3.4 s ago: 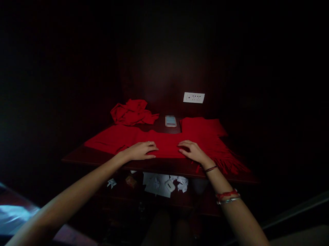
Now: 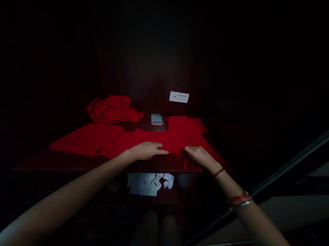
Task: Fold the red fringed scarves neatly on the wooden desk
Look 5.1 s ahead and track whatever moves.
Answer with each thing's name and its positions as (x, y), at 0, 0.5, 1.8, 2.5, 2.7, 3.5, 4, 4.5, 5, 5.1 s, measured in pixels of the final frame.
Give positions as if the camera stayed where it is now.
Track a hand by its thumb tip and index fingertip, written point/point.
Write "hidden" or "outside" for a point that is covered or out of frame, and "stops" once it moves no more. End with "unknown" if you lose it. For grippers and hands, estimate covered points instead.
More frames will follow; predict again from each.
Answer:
left hand: (156, 151)/(167, 152) (158, 149)/(164, 148) (172, 149)/(176, 147) (176, 152)/(178, 151) (176, 155)/(177, 154) (174, 146)/(176, 140) (160, 143)/(163, 138) (155, 149)/(157, 142) (149, 149)/(151, 143) (147, 148)/(148, 141)
right hand: (187, 153)/(183, 152) (186, 153)/(183, 150) (189, 150)/(187, 148) (193, 149)/(190, 150) (193, 151)/(191, 151) (194, 154)/(189, 152) (194, 154)/(190, 152) (178, 149)/(175, 146) (162, 152)/(159, 146) (163, 152)/(159, 147)

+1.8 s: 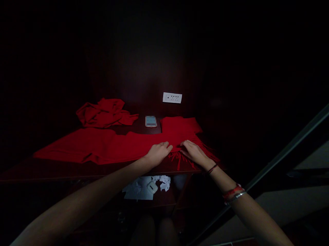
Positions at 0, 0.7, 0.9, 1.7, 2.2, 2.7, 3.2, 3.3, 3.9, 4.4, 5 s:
left hand: (164, 150)/(169, 148) (170, 153)/(172, 152) (169, 156)/(171, 155) (167, 147)/(169, 141) (154, 145)/(157, 140) (148, 151)/(150, 144) (142, 152)/(144, 145) (139, 151)/(141, 143) (108, 140)/(106, 132) (105, 142)/(101, 134) (116, 162)/(124, 151)
right hand: (182, 150)/(180, 148) (187, 149)/(184, 150) (186, 151)/(185, 152) (187, 154)/(183, 152) (187, 154)/(184, 153) (170, 150)/(168, 147) (155, 154)/(152, 148) (156, 154)/(152, 149) (140, 149)/(140, 142) stops

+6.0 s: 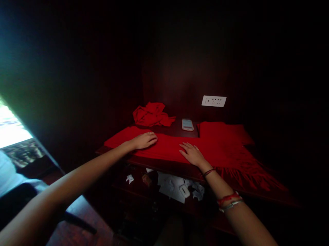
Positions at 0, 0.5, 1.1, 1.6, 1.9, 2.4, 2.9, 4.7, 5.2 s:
red fringed scarf: (173, 149) (173, 148) (172, 148) (174, 149) (174, 149) (175, 149) (175, 149) (173, 140) (172, 141)
left hand: (157, 141)/(158, 141) (165, 147)/(166, 141) (166, 143)/(164, 137) (178, 136)/(178, 135) (180, 139)/(179, 138) (179, 140)/(180, 139) (178, 141)/(177, 139) (147, 132)/(142, 128) (132, 133)/(133, 132)
right hand: (180, 151)/(179, 145) (180, 151)/(179, 145) (180, 147)/(183, 142) (207, 141)/(205, 138) (210, 143)/(206, 140) (219, 142)/(217, 141) (216, 143)/(217, 143) (195, 148)/(193, 140) unknown

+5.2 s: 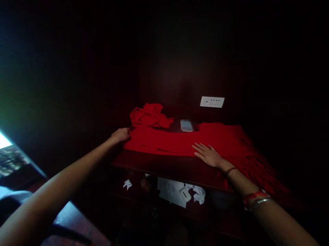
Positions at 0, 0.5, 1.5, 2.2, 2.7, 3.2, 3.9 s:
red fringed scarf: (172, 143) (171, 144) (175, 141) (176, 137) (178, 143) (173, 145) (172, 144)
left hand: (130, 136)/(130, 135) (125, 128)/(124, 124) (178, 150)/(178, 147) (175, 138)/(178, 138) (209, 159)/(208, 147) (143, 141)/(138, 136) (124, 134)/(119, 133)

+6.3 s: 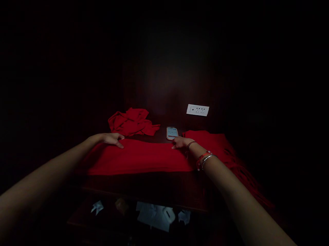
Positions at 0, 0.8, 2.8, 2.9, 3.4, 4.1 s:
left hand: (123, 147)/(124, 146) (138, 138)/(136, 133) (112, 147)/(114, 141) (124, 146)/(125, 139) (128, 151)/(127, 144) (140, 157)/(148, 157)
right hand: (173, 148)/(172, 145) (203, 146)/(201, 142) (194, 153)/(191, 144) (197, 154)/(194, 144) (192, 161)/(192, 154) (180, 164)/(181, 165)

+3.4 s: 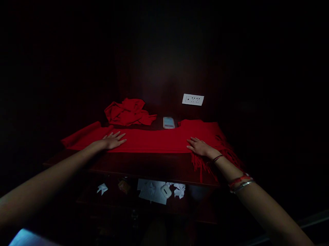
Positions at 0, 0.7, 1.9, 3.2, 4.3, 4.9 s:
left hand: (126, 139)/(125, 133) (138, 144)/(145, 143) (137, 154)/(142, 150) (93, 144)/(94, 137) (102, 124)/(100, 124) (135, 137)/(135, 135)
right hand: (186, 146)/(186, 140) (175, 148)/(175, 149) (171, 155)/(167, 149) (137, 157)/(134, 148) unknown

